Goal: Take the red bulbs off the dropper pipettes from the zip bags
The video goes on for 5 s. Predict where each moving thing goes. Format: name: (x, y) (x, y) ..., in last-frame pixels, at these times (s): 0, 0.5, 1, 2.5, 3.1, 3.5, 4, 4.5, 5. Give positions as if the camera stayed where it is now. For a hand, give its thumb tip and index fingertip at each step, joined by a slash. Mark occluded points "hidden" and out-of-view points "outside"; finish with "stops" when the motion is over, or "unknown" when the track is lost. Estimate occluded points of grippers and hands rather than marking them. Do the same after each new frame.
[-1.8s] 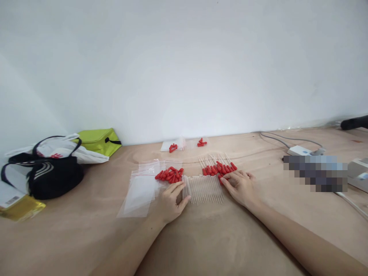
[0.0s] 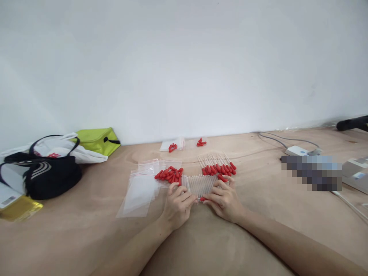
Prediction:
clear glass dropper pipette: (195, 199) (196, 202) (182, 179) (186, 171) (196, 177) hidden hidden hidden hidden
red rubber bulb: (203, 199) (204, 201) (226, 174) (225, 176) (224, 177) hidden hidden hidden hidden
clear glass dropper pipette: hidden hidden hidden hidden hidden (216, 163) (208, 172) (197, 185) (196, 188)
red rubber bulb: hidden hidden hidden hidden hidden (218, 170) (219, 174) (210, 184) (203, 188)
left hand: (196, 198)/(198, 200) (194, 199)/(195, 202) (178, 189)/(185, 177) (186, 173)/(192, 173) (191, 178)/(192, 181) (191, 189)/(197, 188) (196, 201)/(198, 188) (190, 190)/(187, 178) (196, 189)/(199, 189)
right hand: (205, 200)/(203, 199) (208, 200)/(206, 203) (227, 176)/(223, 168) (226, 172)/(226, 177) (226, 171)/(225, 176) (213, 167)/(214, 170) (218, 173)/(216, 174) (213, 186)/(210, 185) (203, 191)/(199, 187)

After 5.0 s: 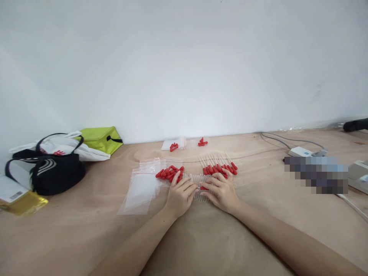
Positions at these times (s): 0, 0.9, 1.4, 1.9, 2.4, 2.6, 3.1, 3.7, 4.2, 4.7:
clear glass dropper pipette: (196, 188) (183, 187) (183, 180) (188, 188) hidden hidden hidden hidden hidden hidden
red rubber bulb: (204, 188) (219, 181) (227, 177) (223, 179) hidden hidden hidden hidden hidden hidden
clear glass dropper pipette: hidden hidden hidden hidden hidden (214, 163) (198, 183) (195, 193) (194, 198) (196, 200)
red rubber bulb: hidden hidden hidden hidden hidden (216, 171) (213, 182) (202, 193) (201, 197) (203, 200)
left hand: (197, 188)/(199, 188) (179, 188)/(183, 186) (180, 181)/(184, 175) (196, 198)/(194, 186) (196, 203)/(196, 185) (196, 204)/(194, 182) (190, 193)/(192, 177) (196, 195)/(199, 193) (194, 196)/(197, 198) (193, 197)/(195, 199)
right hand: (203, 191)/(200, 186) (220, 183)/(215, 180) (228, 176)/(230, 176) (224, 175)/(224, 176) (215, 171)/(218, 171) (210, 169)/(213, 171) (218, 183)/(214, 181) (204, 194)/(200, 192) (204, 197)/(203, 199) (207, 200)/(208, 203)

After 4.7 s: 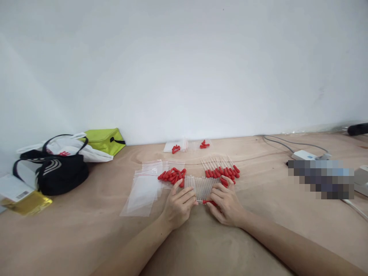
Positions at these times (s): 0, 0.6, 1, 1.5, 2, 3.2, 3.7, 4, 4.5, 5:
clear glass dropper pipette: (198, 202) (187, 178) (194, 182) (197, 187) hidden hidden hidden hidden hidden hidden
red rubber bulb: (205, 202) (232, 174) (236, 176) (232, 181) (232, 180) hidden hidden hidden hidden hidden
clear glass dropper pipette: hidden hidden hidden hidden hidden (215, 165) (200, 182) (197, 194) (197, 199) (186, 189)
red rubber bulb: hidden hidden hidden hidden hidden (218, 172) (211, 183) (206, 194) (205, 200) (226, 183)
left hand: (195, 199)/(197, 202) (182, 186)/(191, 176) (197, 189)/(201, 191) (202, 210)/(204, 193) (202, 206)/(204, 193) (202, 205)/(204, 186) (194, 191)/(196, 177) (195, 193)/(198, 194) (194, 198)/(195, 202) (178, 196)/(186, 190)
right hand: (209, 202)/(210, 205) (232, 175)/(231, 173) (236, 177)/(237, 179) (236, 182)/(239, 184) (234, 173)/(236, 176) (217, 171)/(219, 173) (215, 182)/(214, 185) (208, 195)/(207, 193) (207, 200)/(208, 202) (230, 188)/(225, 183)

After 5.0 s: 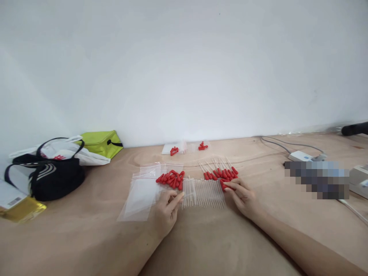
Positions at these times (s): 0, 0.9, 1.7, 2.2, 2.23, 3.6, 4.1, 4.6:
red rubber bulb: (225, 186) (237, 180) hidden hidden hidden hidden hidden hidden
clear glass dropper pipette: hidden hidden (224, 164) (219, 165) (219, 165) (197, 202) (183, 189) (184, 185)
red rubber bulb: hidden hidden hidden (222, 172) (222, 172) (205, 201) (222, 186) (229, 181)
left hand: (177, 200)/(185, 194) (205, 203)/(204, 194) (205, 210)/(202, 188) (206, 210)/(202, 187) (205, 209)/(202, 187) (195, 201)/(197, 205) (178, 193)/(183, 188) (182, 187)/(186, 181)
right hand: (229, 190)/(224, 185) (239, 180)/(241, 182) (229, 170)/(232, 173) (219, 168)/(221, 174) (219, 168)/(222, 174) (205, 201)/(205, 200) (226, 190)/(220, 184) (229, 181)/(232, 183)

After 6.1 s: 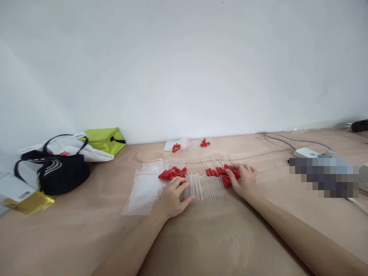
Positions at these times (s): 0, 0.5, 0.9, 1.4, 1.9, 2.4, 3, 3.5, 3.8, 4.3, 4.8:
clear glass dropper pipette: hidden hidden (225, 163) (219, 170) (195, 192) (197, 197) (181, 177) (182, 179) (187, 183) (189, 189) hidden
red rubber bulb: hidden hidden (231, 170) (231, 173) (206, 190) (206, 197) (230, 179) (245, 184) (240, 182) (235, 182) hidden
left hand: (193, 196)/(193, 185) (193, 197)/(193, 187) (194, 197)/(194, 187) (190, 192)/(190, 177) (194, 193)/(195, 192) (193, 196)/(193, 198) (176, 185)/(180, 178) (178, 182)/(182, 184) (185, 184)/(188, 185) (200, 204)/(194, 184) (197, 208)/(192, 182)
right hand: (229, 170)/(230, 169) (234, 187)/(232, 179) (225, 169)/(231, 173) (226, 172)/(225, 174) (209, 192)/(207, 189) (209, 197)/(207, 198) (235, 185)/(230, 177) (246, 187)/(246, 186) (239, 183)/(242, 183) (237, 182)/(236, 182) (217, 171)/(219, 174)

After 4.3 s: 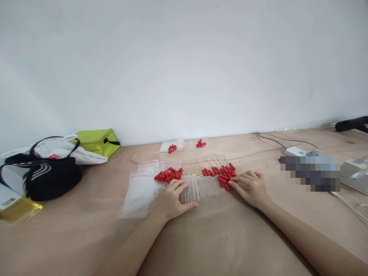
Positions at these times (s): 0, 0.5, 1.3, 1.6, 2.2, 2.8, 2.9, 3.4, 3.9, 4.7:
clear glass dropper pipette: hidden (212, 164) (200, 177) (196, 195) (197, 200) (190, 174) (193, 174) (197, 185) stops
red rubber bulb: hidden (217, 172) (214, 179) (206, 195) (205, 200) (235, 174) (234, 175) (231, 180) (231, 181) hidden
left hand: (196, 204)/(191, 185) (193, 208)/(189, 183) (189, 197)/(185, 175) (193, 197)/(195, 192) (194, 199)/(193, 201) (184, 182)/(190, 174) (189, 181)/(194, 174) (208, 195)/(204, 186) (194, 201)/(192, 188) (185, 193)/(186, 188)
right hand: (232, 182)/(231, 182) (213, 171)/(215, 174) (218, 180)/(215, 181) (213, 196)/(209, 198) (206, 201)/(207, 200) (233, 176)/(233, 172) (235, 175)/(236, 174) (232, 177)/(234, 179) (231, 173)/(231, 175) (204, 168)/(207, 172)

